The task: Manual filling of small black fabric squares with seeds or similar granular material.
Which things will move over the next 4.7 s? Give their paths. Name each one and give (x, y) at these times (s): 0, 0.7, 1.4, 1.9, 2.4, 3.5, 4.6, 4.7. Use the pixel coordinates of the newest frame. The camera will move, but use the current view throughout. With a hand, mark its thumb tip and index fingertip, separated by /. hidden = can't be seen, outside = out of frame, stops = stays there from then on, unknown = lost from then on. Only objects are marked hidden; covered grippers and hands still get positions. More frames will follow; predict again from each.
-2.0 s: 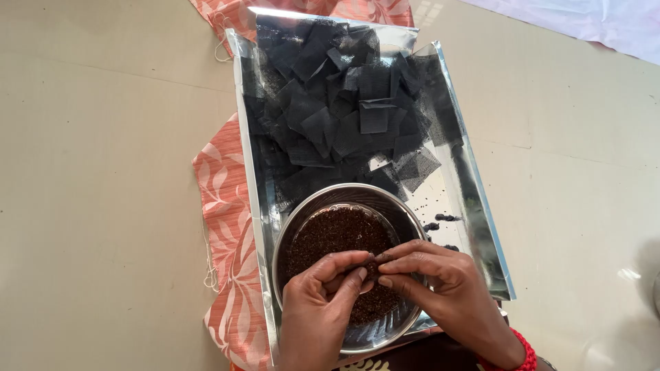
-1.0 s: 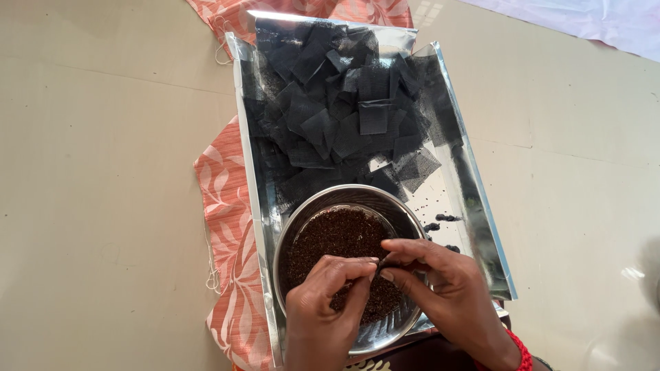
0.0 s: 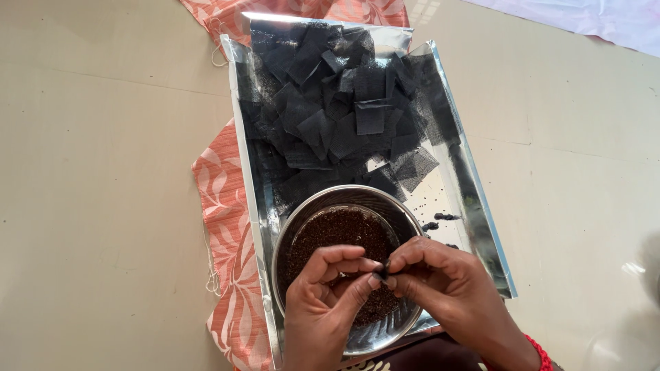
black mesh fabric square: (382, 271) (381, 281) (381, 276) (386, 275) (381, 282) (388, 287) (387, 287) (378, 285)
left hand: (373, 281)/(363, 253) (374, 287)/(376, 276) (378, 280)/(373, 265) (386, 285)/(383, 267) (381, 283)/(379, 265) (384, 294)/(375, 271) (387, 301)/(379, 280) (375, 291)/(364, 266)
right hand: (396, 284)/(391, 272) (393, 284)/(389, 278) (394, 279)/(384, 275) (398, 273)/(393, 271) (406, 302)/(382, 256) (406, 296)/(409, 292) (395, 285)/(409, 310) (385, 295)/(382, 282)

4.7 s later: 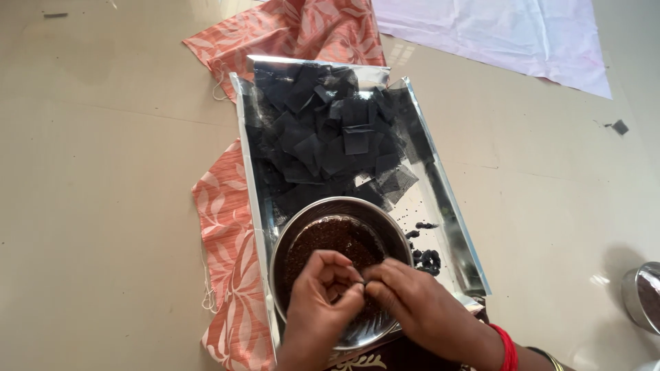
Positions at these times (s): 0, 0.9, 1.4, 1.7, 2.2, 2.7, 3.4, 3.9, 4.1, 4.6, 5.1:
black mesh fabric square: (364, 282) (370, 288) (370, 289) (392, 284) hidden hidden hidden hidden hidden hidden hidden
black mesh fabric square: hidden hidden hidden hidden hidden (394, 172) (331, 254) (343, 266) (347, 273) (350, 278) (352, 279)
left hand: (361, 288)/(350, 266) (366, 298)/(358, 277) (365, 290)/(357, 270) (384, 296)/(378, 273) (370, 292)/(370, 273) (373, 284)/(373, 275) (322, 250)/(329, 246) (326, 257)/(335, 250) (334, 265)/(344, 255) (346, 274)/(358, 265) (346, 275)/(357, 265)
right hand: (370, 289)/(367, 279) (379, 276)/(380, 310) (380, 305)/(381, 295) (394, 290)/(404, 302) (384, 201)/(373, 177) (402, 182)/(397, 163) (362, 268)/(355, 246) (374, 307)/(360, 300) (380, 295)/(368, 286) (371, 272)/(358, 265) (376, 276)/(358, 263)

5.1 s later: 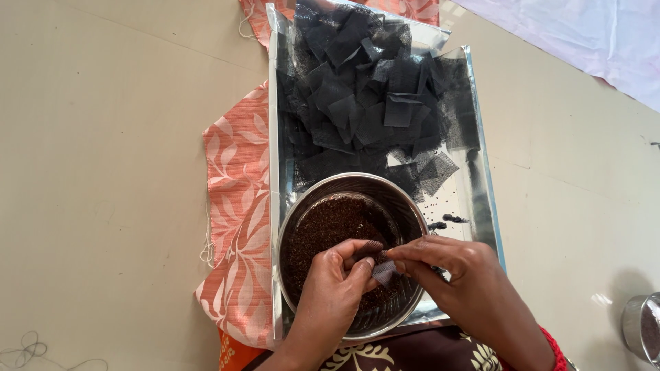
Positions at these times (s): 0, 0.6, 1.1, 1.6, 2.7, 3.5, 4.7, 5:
black mesh fabric square: (377, 264) (382, 260) (384, 260) (383, 268) (380, 258) (390, 257) (415, 264) (410, 272)
left hand: (371, 258)/(383, 250) (372, 252)/(383, 241) (374, 251)/(383, 241) (370, 257)/(378, 254) (367, 255)/(378, 245) (390, 270)/(388, 253) (401, 269)/(397, 250) (405, 272)/(405, 256)
right hand: (406, 267)/(388, 250) (408, 253)/(398, 238) (398, 258)/(394, 249) (402, 265)/(390, 257) (399, 269)/(393, 260) (413, 259)/(408, 241) (423, 265)/(416, 256) (419, 276)/(415, 266)

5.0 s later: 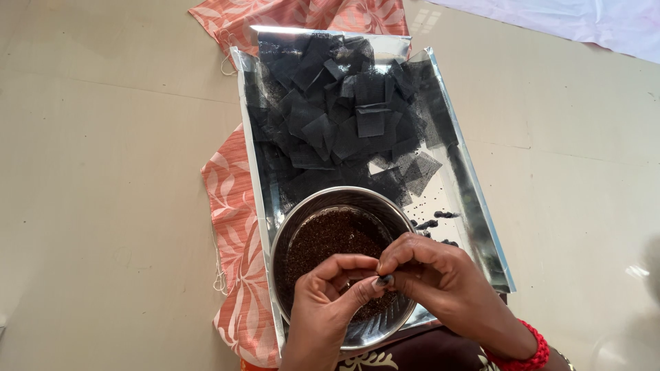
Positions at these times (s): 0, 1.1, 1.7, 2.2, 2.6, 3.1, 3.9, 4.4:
black mesh fabric square: (383, 280) (375, 286) (374, 282) (383, 291) (366, 291) (382, 294) (376, 294) (375, 309)
left hand: (378, 282)/(377, 265) (374, 285)/(374, 279) (369, 285)/(365, 277) (378, 304)/(372, 295) (367, 292)/(354, 278) (380, 305)/(372, 298) (375, 307)/(367, 300) (370, 307)/(360, 287)
right hand: (392, 283)/(386, 274) (388, 299)/(379, 287) (389, 300)/(371, 270) (385, 287)/(393, 309) (372, 314)/(367, 270) (389, 286)/(397, 314) (389, 302)/(395, 303) (389, 330)/(378, 296)

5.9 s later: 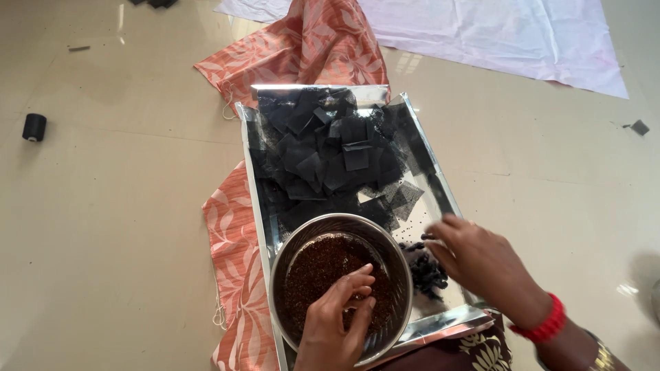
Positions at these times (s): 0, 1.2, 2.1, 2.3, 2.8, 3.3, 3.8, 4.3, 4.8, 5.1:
black mesh fabric square: (405, 199) (392, 219) (341, 272) (341, 279) (348, 295) (344, 300) (348, 295) (355, 302) (350, 292) (355, 290)
left hand: (372, 301)/(372, 272) (356, 244)/(360, 235) (330, 267)/(336, 266) (330, 274)/(340, 271) (337, 284)/(350, 279) (342, 288)/(355, 281) (341, 288)/(351, 280) (350, 290)/(359, 282) (343, 285)/(347, 280) (349, 293)/(354, 285)
right hand: (429, 254)/(431, 244) (415, 224)/(413, 211) (375, 299)/(363, 289) (368, 328)/(345, 320) (381, 296)/(371, 289) (373, 290)/(358, 287) (385, 287)/(375, 281) (369, 292)/(362, 291) (367, 280)/(362, 279) (368, 283)/(357, 264)

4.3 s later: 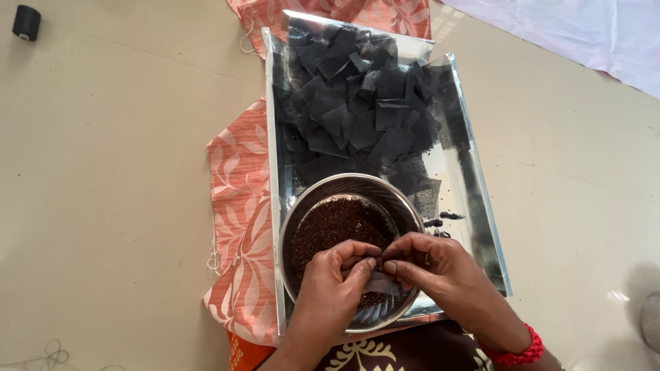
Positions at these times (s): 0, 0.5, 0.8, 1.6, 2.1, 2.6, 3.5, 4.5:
black mesh fabric square: (381, 274) (377, 263) (381, 262) (379, 261) (384, 262) (380, 261) (384, 249) (399, 254)
left hand: (373, 261)/(382, 254) (368, 255)/(371, 250) (372, 264)/(375, 256) (365, 258)/(372, 252) (364, 257)/(372, 251) (366, 257)/(374, 251) (373, 249)/(379, 245) (391, 262)/(392, 254)
right hand: (392, 266)/(384, 263) (393, 253)/(387, 251) (395, 256)/(383, 235) (397, 256)/(386, 253) (390, 277)/(382, 245) (399, 267)/(394, 255) (410, 263)/(402, 251) (407, 263)/(395, 239)

